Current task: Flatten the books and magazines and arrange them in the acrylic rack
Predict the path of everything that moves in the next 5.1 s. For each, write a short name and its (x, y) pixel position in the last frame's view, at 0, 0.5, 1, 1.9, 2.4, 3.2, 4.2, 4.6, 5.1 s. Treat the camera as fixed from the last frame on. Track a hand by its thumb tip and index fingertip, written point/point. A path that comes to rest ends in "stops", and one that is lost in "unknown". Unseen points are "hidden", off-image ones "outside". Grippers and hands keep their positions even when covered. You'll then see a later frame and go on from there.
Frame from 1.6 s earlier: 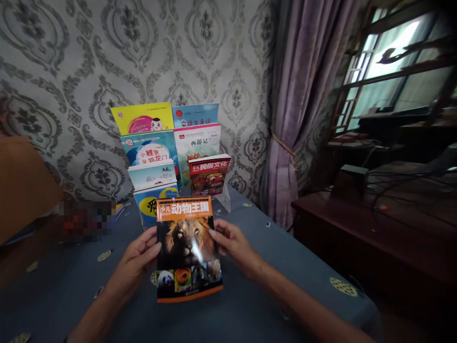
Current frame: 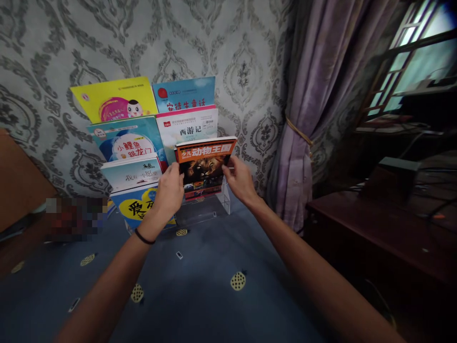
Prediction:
left hand: (180, 174)/(184, 174) (182, 184)/(181, 176) (179, 186)/(181, 175) (180, 187)/(180, 177) (180, 188)/(179, 176) (182, 197)/(179, 174) (164, 253)/(182, 233) (108, 251)/(118, 245) (75, 234)/(81, 219)
right hand: (223, 167)/(219, 160) (221, 171)/(216, 166) (222, 172)/(217, 170) (222, 171)/(217, 169) (222, 171)/(217, 171) (222, 172)/(217, 170) (224, 177)/(225, 167) (208, 220)/(217, 229) (176, 256)/(189, 266)

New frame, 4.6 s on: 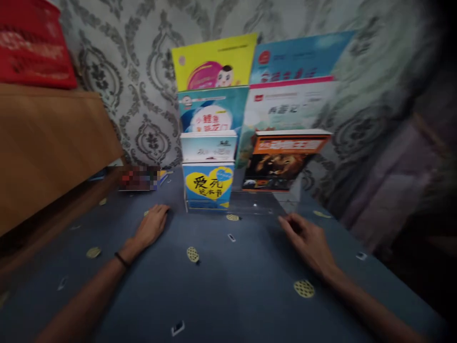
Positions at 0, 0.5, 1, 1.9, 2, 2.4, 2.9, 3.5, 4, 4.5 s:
red and black landmarks book: (139, 178) (134, 180) (131, 188) (155, 274) (149, 278) (152, 274) (138, 274) (138, 272) (139, 271) (142, 276)
left hand: (165, 214)/(171, 212) (138, 192)/(142, 181) (133, 201)/(140, 194) (139, 239)/(145, 231) (142, 247)/(149, 236) (145, 259)/(157, 247) (130, 239)/(142, 240) (130, 239)/(141, 241) (129, 238)/(141, 235) (126, 233)/(138, 230)
right hand: (277, 218)/(284, 230) (235, 242)/(245, 255) (234, 243)/(243, 256) (208, 266)/(207, 271) (187, 276)/(182, 277) (150, 278)/(147, 269) (107, 316)/(101, 295) (107, 306)/(108, 286) (111, 287)/(114, 270) (124, 264)/(125, 252)

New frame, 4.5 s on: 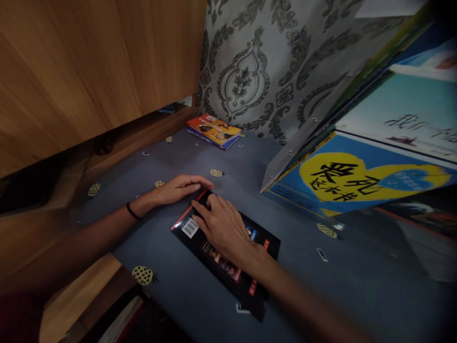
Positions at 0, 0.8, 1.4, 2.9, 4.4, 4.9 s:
red and black landmarks book: (227, 248) (226, 246) (222, 246) (222, 237) (229, 242) (232, 245)
left hand: (204, 187)/(214, 189) (200, 191)/(210, 191) (209, 205)/(214, 196) (252, 244)/(252, 222) (275, 285)/(283, 264) (263, 308)/(281, 292)
right hand: (193, 214)/(192, 201) (204, 204)/(204, 192) (229, 221)/(227, 207) (258, 241)/(250, 226) (293, 255)/(277, 240) (288, 258)/(270, 244)

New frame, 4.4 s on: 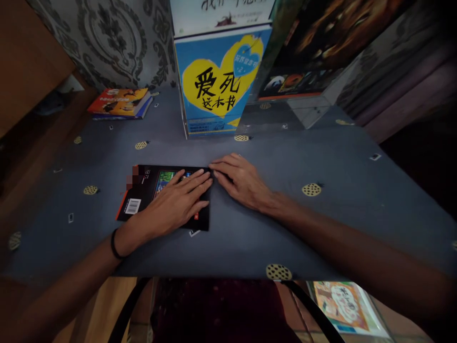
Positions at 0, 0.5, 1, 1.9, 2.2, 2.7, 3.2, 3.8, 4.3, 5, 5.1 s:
red and black landmarks book: (166, 195) (167, 196) (164, 200) (169, 202) (172, 194) (195, 198) (195, 197) (197, 200) (198, 199) (202, 201) (201, 201)
left hand: (207, 201)/(213, 183) (203, 221)/(213, 202) (198, 248)/(215, 229) (159, 226)/(164, 201) (139, 209)/(147, 204) (167, 188)/(163, 204) (160, 185)/(158, 191) (151, 178)/(164, 168) (162, 185)/(170, 166) (180, 173)/(192, 168) (182, 170)/(191, 170)
right hand: (213, 172)/(205, 169) (210, 177)/(202, 175) (203, 187)/(196, 183) (195, 246)/(177, 206) (193, 204)/(183, 181) (206, 179)/(198, 173) (208, 176)/(211, 167) (171, 213)/(162, 196) (164, 197)/(165, 169) (201, 177)/(197, 161) (208, 170)/(199, 160)

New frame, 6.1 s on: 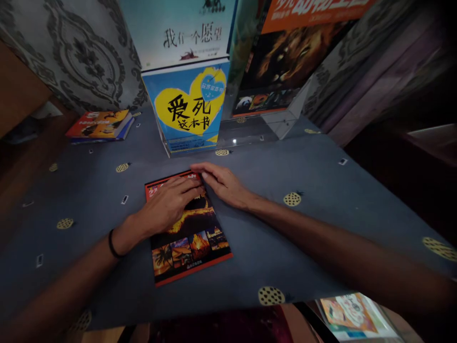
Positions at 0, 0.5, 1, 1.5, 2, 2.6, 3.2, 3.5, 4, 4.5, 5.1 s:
red and black landmarks book: (184, 223) (184, 223) (184, 223) (183, 225) (176, 217) (155, 207) (153, 207) (151, 207) (151, 209) (152, 207) (158, 204)
left hand: (190, 196)/(206, 193) (200, 211)/(216, 212) (206, 231)/(221, 231) (219, 260)/(233, 258) (203, 252)/(229, 243) (173, 204)/(196, 204) (167, 228)/(189, 228) (158, 242)/(184, 242) (152, 256)/(178, 248) (125, 224)/(143, 213) (116, 218)/(133, 205)
right hand: (202, 173)/(188, 170) (203, 174)/(194, 172) (202, 184)/(194, 186) (200, 187)/(195, 191) (201, 182)/(192, 182) (200, 187)/(188, 186) (196, 195)/(188, 196) (189, 207)/(182, 207) (179, 245)/(171, 244) (167, 250)/(155, 237) (126, 204)/(125, 186)

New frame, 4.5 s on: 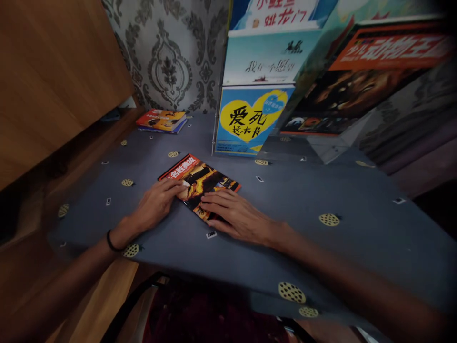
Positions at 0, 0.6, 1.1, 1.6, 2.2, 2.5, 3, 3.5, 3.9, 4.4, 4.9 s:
red and black landmarks book: (199, 186) (199, 188) (196, 188) (194, 194) (195, 192) (211, 172) (252, 161) outside (441, 43) (419, 51) (384, 68)
left hand: (174, 193)/(189, 189) (167, 187)/(180, 182) (164, 184)/(170, 177) (168, 180)/(173, 176) (184, 189)/(179, 184) (201, 184)/(190, 164) (230, 174)/(216, 168) (381, 39)/(379, 33) (362, 57)/(363, 56) (353, 65)/(343, 65) (339, 74)/(328, 78)
right hand: (206, 220)/(196, 209) (175, 179)/(175, 167) (192, 180)/(197, 166) (195, 185)/(199, 174) (205, 179)/(207, 165) (232, 156)/(226, 154) (301, 163)/(289, 161) outside outside outside unknown

